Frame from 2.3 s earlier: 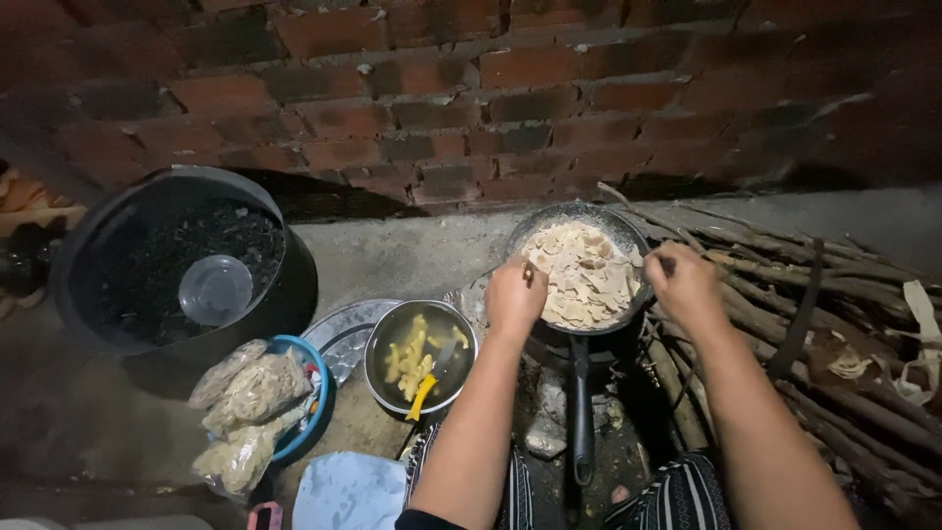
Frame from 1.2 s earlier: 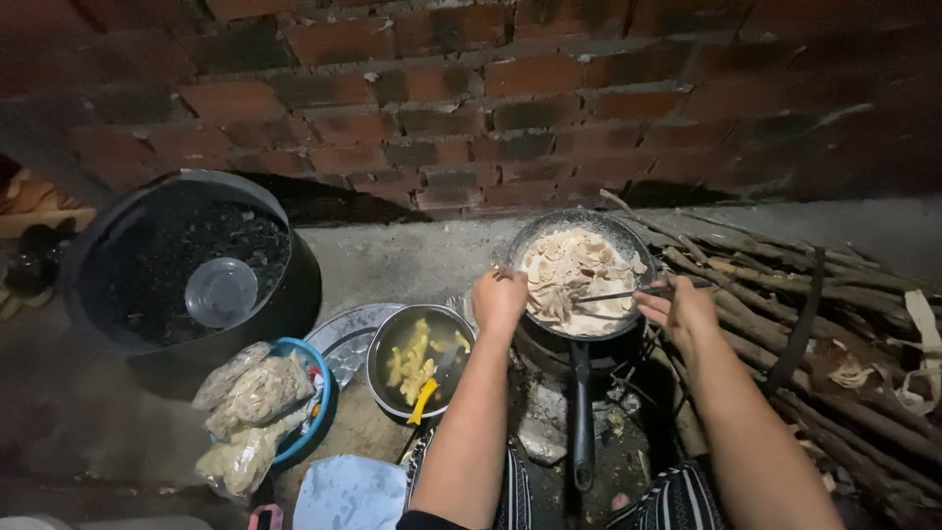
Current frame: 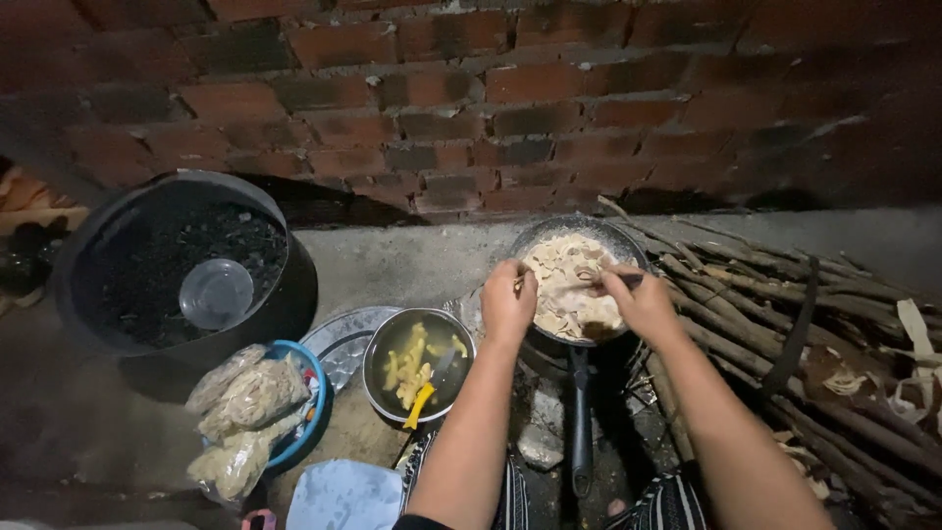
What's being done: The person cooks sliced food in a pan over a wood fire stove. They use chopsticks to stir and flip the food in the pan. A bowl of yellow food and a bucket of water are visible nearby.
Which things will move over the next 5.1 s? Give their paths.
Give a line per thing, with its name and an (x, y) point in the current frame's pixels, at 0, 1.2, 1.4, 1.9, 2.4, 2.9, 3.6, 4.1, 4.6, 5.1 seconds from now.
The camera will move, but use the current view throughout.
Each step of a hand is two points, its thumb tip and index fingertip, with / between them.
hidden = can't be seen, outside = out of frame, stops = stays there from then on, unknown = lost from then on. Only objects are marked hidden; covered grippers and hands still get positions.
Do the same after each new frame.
dark chopsticks: (611, 280) (635, 280) (605, 282) (574, 285) (620, 240) (657, 252) (630, 308) (633, 297) (636, 288) (638, 281)
brown wooden chopsticks: (521, 283) (522, 282) (514, 281) (510, 284) (583, 351) (613, 347) (597, 340) (588, 336) (573, 344) (503, 296)
left hand: (530, 276)/(531, 279) (534, 283)/(534, 292) (524, 278)/(529, 284) (517, 277)/(517, 282) (602, 336)/(606, 347) (636, 351)/(635, 359) (651, 345)/(656, 351) (592, 325)/(595, 324) (578, 333)/(581, 335) (512, 291)/(517, 293)
right hand: (596, 282)/(596, 280) (623, 276)/(621, 275) (611, 270)/(607, 271) (578, 284)/(575, 284) (613, 312)/(605, 296) (641, 307)/(639, 291) (619, 346)/(618, 328) unknown

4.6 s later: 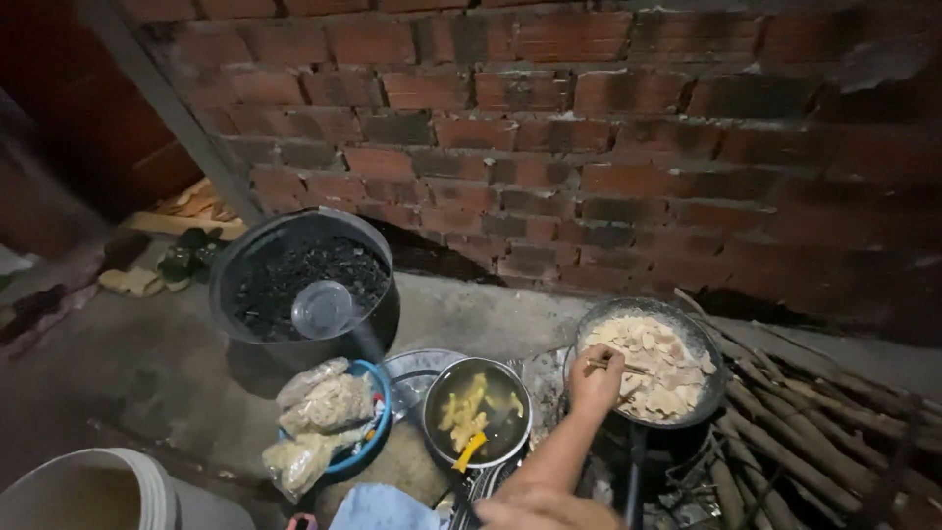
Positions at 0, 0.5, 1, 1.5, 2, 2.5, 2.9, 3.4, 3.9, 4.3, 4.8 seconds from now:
dark chopsticks: (683, 314) (684, 311) (655, 330) (665, 312) (625, 322) (670, 325) (658, 326) (672, 319) (657, 314) (624, 324) (663, 316)
brown wooden chopsticks: (618, 368) (555, 317) (560, 318) (562, 318) (574, 322) (573, 318) (570, 320) (576, 319) (563, 316) (568, 320) (577, 320)
left hand: (623, 358)/(626, 361) (564, 313)/(568, 316) (572, 317)/(573, 320) (570, 317)/(571, 322) (574, 315)/(569, 319) (575, 318)/(571, 327) (577, 314)/(576, 326) (589, 318)/(591, 324) (574, 314)/(577, 319) (576, 317)/(576, 322) (586, 316)/(588, 320)

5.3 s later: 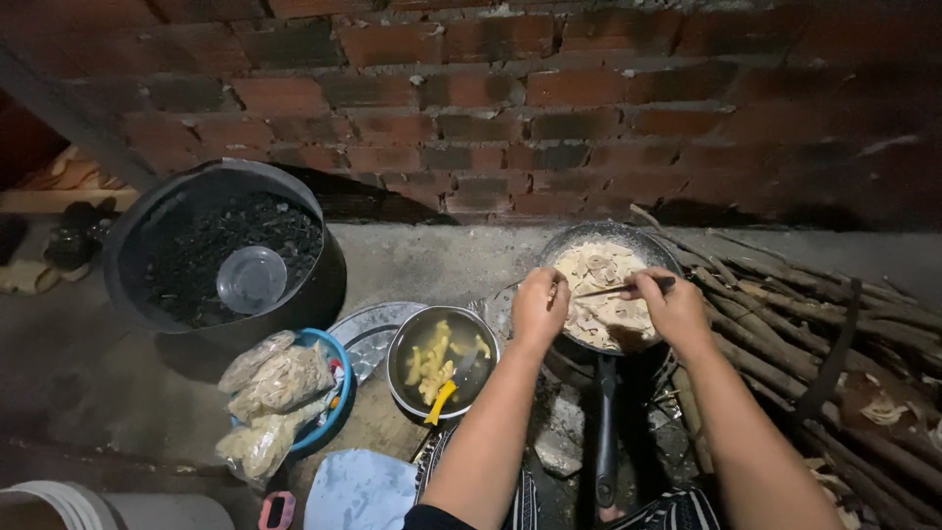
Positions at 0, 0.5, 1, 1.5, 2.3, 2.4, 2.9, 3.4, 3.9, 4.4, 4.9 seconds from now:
dark chopsticks: (618, 289) (657, 286) (655, 285) (626, 293) (622, 290) (636, 286) (618, 287) (647, 269) (607, 282) (633, 282) (650, 280)
left hand: (564, 288)/(566, 289) (580, 297)/(582, 299) (576, 298)/(577, 301) (565, 290)/(563, 293) (559, 290)/(559, 293) (558, 291)/(557, 293) (558, 292)/(559, 293) (556, 289)/(558, 285) (560, 286)/(561, 283) (563, 290)/(566, 288) (557, 269)/(560, 265)
right hand: (637, 277)/(629, 279) (663, 276)/(663, 279) (666, 274)/(662, 278) (645, 280)/(635, 284) (636, 285)/(632, 286) (652, 279)/(648, 277) (631, 281)/(627, 280) (659, 270)/(656, 270) (621, 277)/(614, 275) (644, 273)/(642, 275) (660, 270)/(659, 272)

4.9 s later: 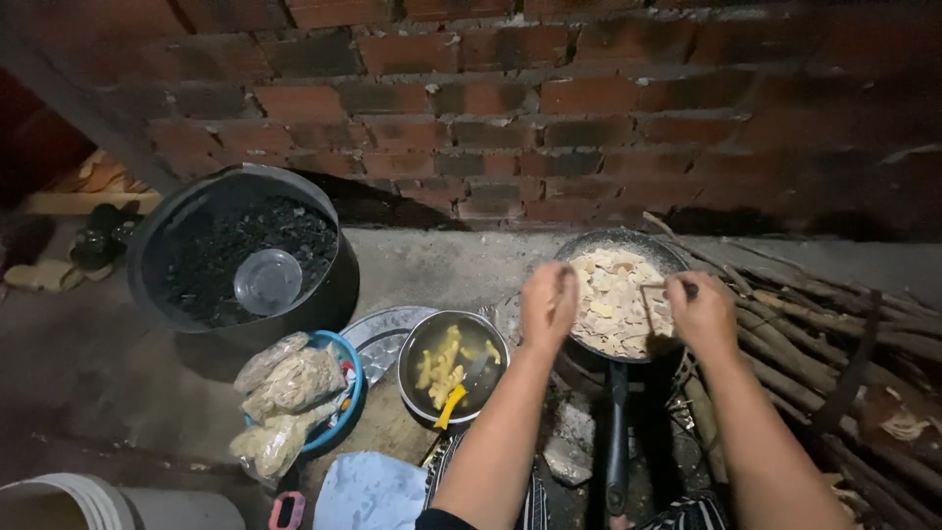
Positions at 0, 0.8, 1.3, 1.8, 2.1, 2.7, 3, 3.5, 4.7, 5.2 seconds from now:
dark chopsticks: (662, 287) (672, 290) (664, 285) (637, 295) (648, 279) (654, 278) (609, 266) (632, 267) (623, 279) (613, 294)
brown wooden chopsticks: (558, 294) (546, 284) (562, 292) (581, 305) (551, 292) (552, 285) (550, 289) (552, 283) (548, 282) (542, 281)
left hand: (568, 275)/(571, 271) (564, 282)/(566, 282) (579, 293)/(579, 293) (572, 294)/(578, 296) (566, 289)/(571, 291) (566, 285)/(571, 286) (561, 289)/(563, 292) (567, 279)/(572, 279) (563, 279)/(565, 279) (555, 270)/(560, 269)
right hand: (673, 277)/(671, 280) (662, 284)/(664, 282) (670, 279)/(667, 278) (653, 282)/(644, 288) (665, 280)/(659, 281) (654, 274)/(649, 275) (621, 273)/(616, 270) (643, 267)/(643, 265) (630, 278)/(623, 281) (613, 291)/(610, 294)

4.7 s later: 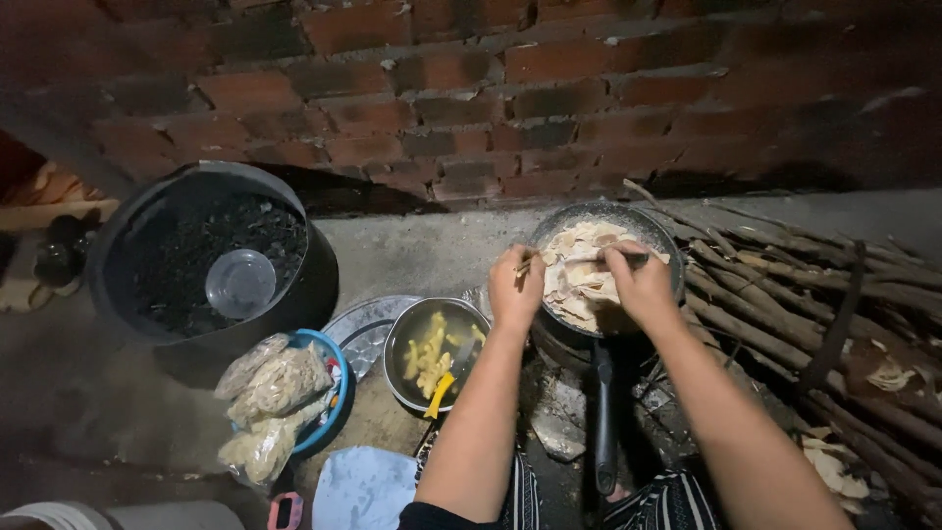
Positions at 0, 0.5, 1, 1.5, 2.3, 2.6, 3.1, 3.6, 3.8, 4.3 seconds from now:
dark chopsticks: (601, 259) (593, 275) (589, 262) (608, 251) (623, 248) (625, 251) (640, 249) (630, 262) (624, 267) (659, 260)
brown wooden chopsticks: (524, 268) (518, 267) (502, 264) (502, 266) (539, 278) (547, 285) (556, 281) (541, 277) (552, 288) (555, 275)
left hand: (540, 263)/(542, 263) (530, 255)/(536, 253) (512, 256)/(516, 258) (518, 254)/(523, 255) (555, 274)/(559, 274) (568, 281)/(569, 278) (570, 281)/(574, 280) (560, 271)/(563, 272) (560, 284)/(561, 288) (556, 269)/(562, 270)
right hand: (608, 257)/(601, 260) (592, 271)/(589, 275) (596, 258)/(589, 263) (610, 251)/(605, 253) (625, 249)/(620, 246) (625, 252)/(624, 248) (658, 240)/(651, 242) (640, 251)/(641, 250) (629, 251)/(623, 256) (655, 250)/(657, 247)

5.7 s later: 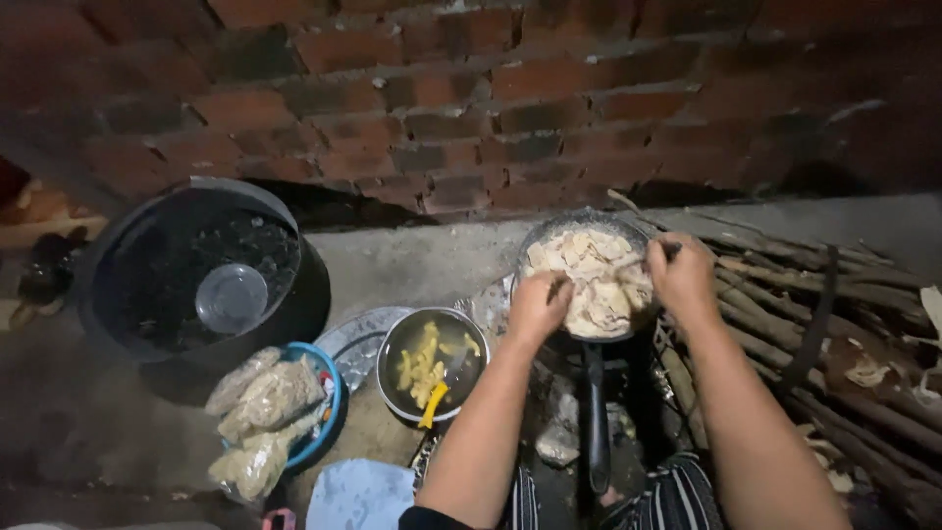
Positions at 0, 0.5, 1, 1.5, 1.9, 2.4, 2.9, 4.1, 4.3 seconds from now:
dark chopsticks: (648, 258) (606, 278) (641, 261) (625, 260) (645, 261) (641, 266) (615, 266) (628, 251) (611, 258)
brown wooden chopsticks: (558, 286) (536, 278) (569, 297) (549, 290) (550, 286) (543, 282) (523, 270) stops
left hand: (571, 286)/(574, 287) (550, 281)/(547, 291) (588, 303)/(589, 301) (561, 284)/(559, 283) (573, 283)/(575, 287) (560, 282)/(560, 285) (545, 275)/(547, 281) (533, 268)/(535, 267) (535, 272)/(537, 270)
right hand: (654, 245)/(652, 250) (610, 262)/(607, 268) (656, 246)/(651, 252) (633, 250)/(630, 252) (643, 251)/(645, 254) (649, 248)/(644, 261) (620, 254)/(610, 260) (627, 255)/(626, 251) (617, 256)/(614, 253)

